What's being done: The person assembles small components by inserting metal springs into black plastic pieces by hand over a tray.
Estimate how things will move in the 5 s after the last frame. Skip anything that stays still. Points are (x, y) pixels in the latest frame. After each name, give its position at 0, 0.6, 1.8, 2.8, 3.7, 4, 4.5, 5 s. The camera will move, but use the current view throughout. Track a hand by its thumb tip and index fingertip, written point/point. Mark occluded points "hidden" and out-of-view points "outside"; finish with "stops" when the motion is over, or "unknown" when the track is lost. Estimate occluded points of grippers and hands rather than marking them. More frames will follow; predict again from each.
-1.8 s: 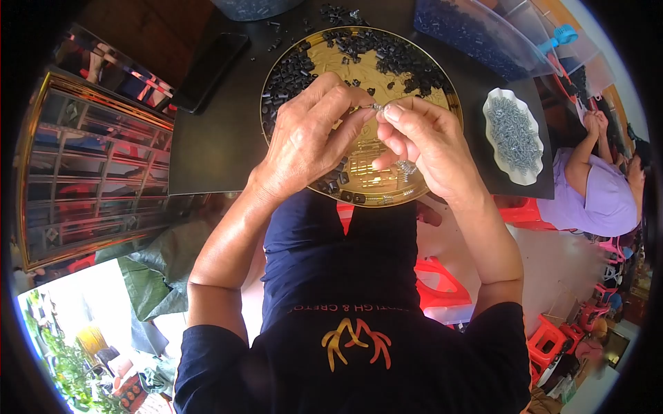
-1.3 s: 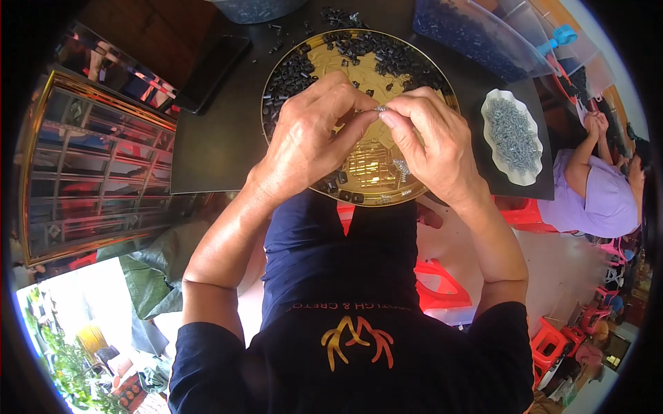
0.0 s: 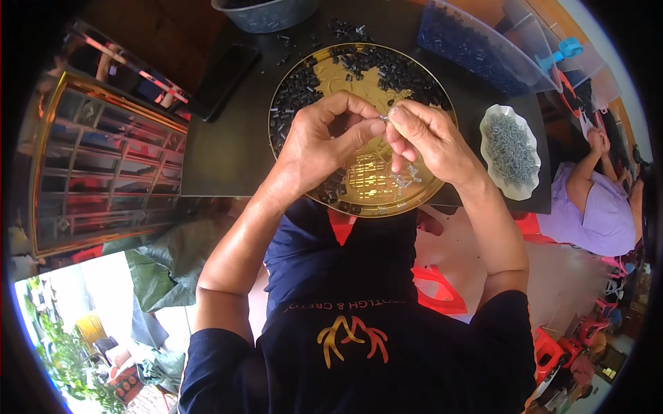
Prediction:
black plastic housing: (378, 118) hidden (367, 63) (372, 153) (295, 124) (305, 127) (328, 107) (350, 110)
small metal spring: (385, 118) (402, 67) (418, 69) hidden hidden hidden hidden hidden
small black plastic cap: hidden hidden hidden hidden hidden hidden (359, 70) (357, 105)
left hand: (377, 127)/(372, 121) (384, 87)/(374, 88) (348, 44)/(377, 61) (359, 141)/(367, 153) (282, 122)/(295, 118) (295, 126)/(305, 119) (319, 111)/(327, 105) (347, 118)/(344, 111)
right hand: (397, 112)/(393, 142) (403, 70)/(407, 64) (426, 77)/(425, 78) (365, 176)/(399, 168) (365, 74)/(364, 72) (365, 80)/(369, 78) (366, 77)/(359, 70) (367, 104)/(356, 96)

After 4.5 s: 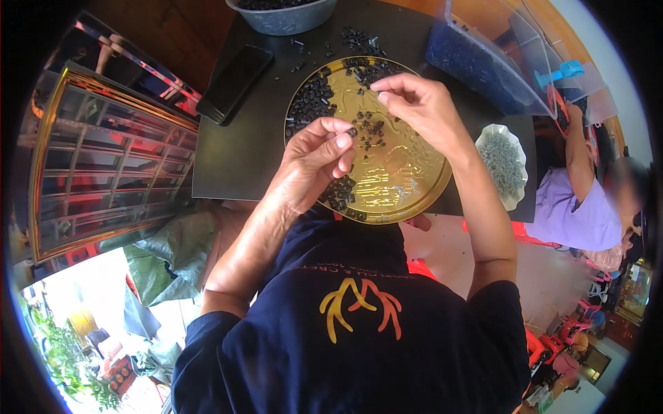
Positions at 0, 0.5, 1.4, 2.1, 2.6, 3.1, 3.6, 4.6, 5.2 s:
black plastic housing: (351, 132) (369, 136) (381, 152) (396, 156) (402, 153) (420, 160) hidden hidden hidden
small black plastic cap: (377, 93) (377, 132) (385, 150) (399, 157) (407, 154) hidden hidden hidden hidden
left hand: (344, 137)/(350, 130) (367, 144)/(364, 135) (378, 158)/(377, 149) (393, 160)/(391, 157) (394, 158)/(395, 149) (412, 167)/(425, 155) (325, 2)/outside (203, 105)/(195, 99) (202, 101)/(190, 98)
right hand: (383, 102)/(377, 93) (386, 134)/(375, 123) (390, 154)/(382, 143) (405, 165)/(405, 164) (414, 158)/(407, 160) (431, 163)/(406, 162) (459, 213)/(443, 228) (400, 183)/(407, 181) (403, 186)/(410, 185)

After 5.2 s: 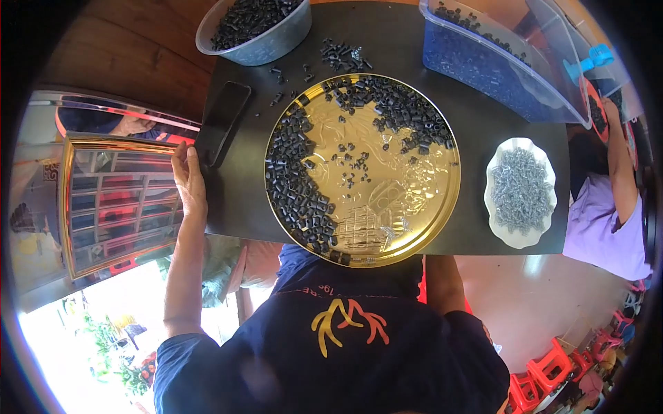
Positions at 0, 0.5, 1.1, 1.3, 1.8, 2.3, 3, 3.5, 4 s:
right hand: (422, 205)/(432, 202) (422, 205)/(432, 202) (423, 206)/(433, 203) (423, 205)/(434, 202) (423, 202)/(434, 198) (422, 198)/(433, 194) (406, 311)/(407, 307) (390, 138)/(398, 139) (378, 139)/(388, 137)

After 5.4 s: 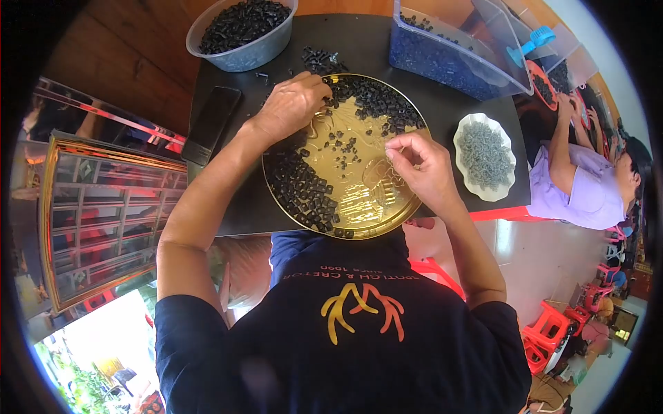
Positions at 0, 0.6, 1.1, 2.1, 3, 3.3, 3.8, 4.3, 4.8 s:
black plastic housing: hidden (343, 104) (363, 140) (268, 184) (318, 197) (313, 190) (323, 159) (338, 153) (344, 158)
small black plastic cap: hidden hidden hidden hidden hidden hidden (345, 135) (345, 152) (349, 157)
left hand: (321, 102)/(325, 95) (339, 109)/(340, 104) (356, 146)/(358, 133) (264, 191)/(264, 179) (314, 202)/(314, 190) (310, 195)/(309, 183) (319, 164)/(318, 154) (337, 161)/(333, 150) (342, 165)/(339, 155)
right hand: (392, 154)/(392, 146) (392, 151)/(394, 143) (381, 145)/(374, 137) (410, 171)/(410, 167) (365, 142)/(358, 136) (362, 144)/(356, 136) (351, 137)/(341, 132) (352, 152)/(341, 146) (355, 156)/(347, 150)

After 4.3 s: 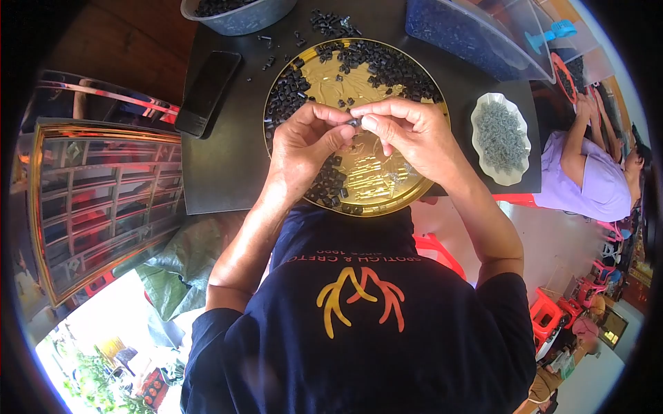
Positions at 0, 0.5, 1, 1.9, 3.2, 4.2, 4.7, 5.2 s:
black plastic housing: (352, 122) (358, 128) (369, 126) (393, 146) hidden hidden hidden hidden
small black plastic cap: (359, 121) (365, 127) (372, 126) (402, 146) hidden hidden hidden hidden
black plastic housing: hidden hidden hidden hidden hidden (311, 96) (345, 109) (317, 122)
left hand: (350, 130)/(346, 119) (355, 136)/(353, 124) (364, 132)/(363, 123) (389, 152)/(398, 137) outside (284, 113)/(284, 97) (338, 114)/(334, 97) (314, 128)/(314, 116)
right hand: (368, 121)/(355, 115) (372, 126)/(362, 120) (379, 134)/(380, 127) (419, 146)/(370, 130) (383, 103)/(380, 95) (321, 99)/(315, 88) (360, 115)/(350, 98) (427, 167)/(428, 163)

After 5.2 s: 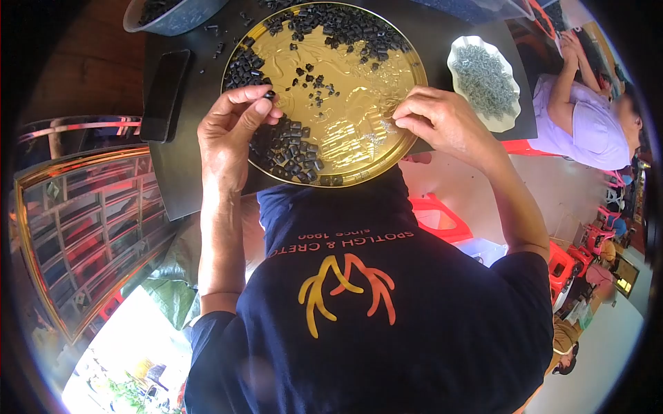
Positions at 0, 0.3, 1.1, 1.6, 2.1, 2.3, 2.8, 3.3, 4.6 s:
black plastic housing: (269, 95) (283, 98) (344, 114) (331, 128) (277, 108) (271, 104) (281, 79) (300, 85) (320, 98)
small metal spring: hidden (385, 124) (349, 112) hidden hidden hidden hidden hidden hidden
small black plastic cap: hidden hidden hidden hidden hidden hidden (287, 71) (307, 82) (326, 95)
left hand: (267, 102)/(266, 90) (279, 106)/(278, 93) (339, 122)/(341, 107) (321, 133)/(328, 122) (271, 114)/(273, 102) (265, 110)/(266, 98) (274, 89)/(279, 74) (292, 95)/(297, 82) (315, 108)/(315, 93)
right hand: (405, 121)/(406, 117) (399, 135)/(403, 129) (356, 116)/(358, 110) (336, 123)/(334, 111) (293, 47)/(289, 40) (295, 51)/(294, 44) (296, 73)/(295, 68) (318, 85)/(315, 76) (332, 94)/(325, 91)

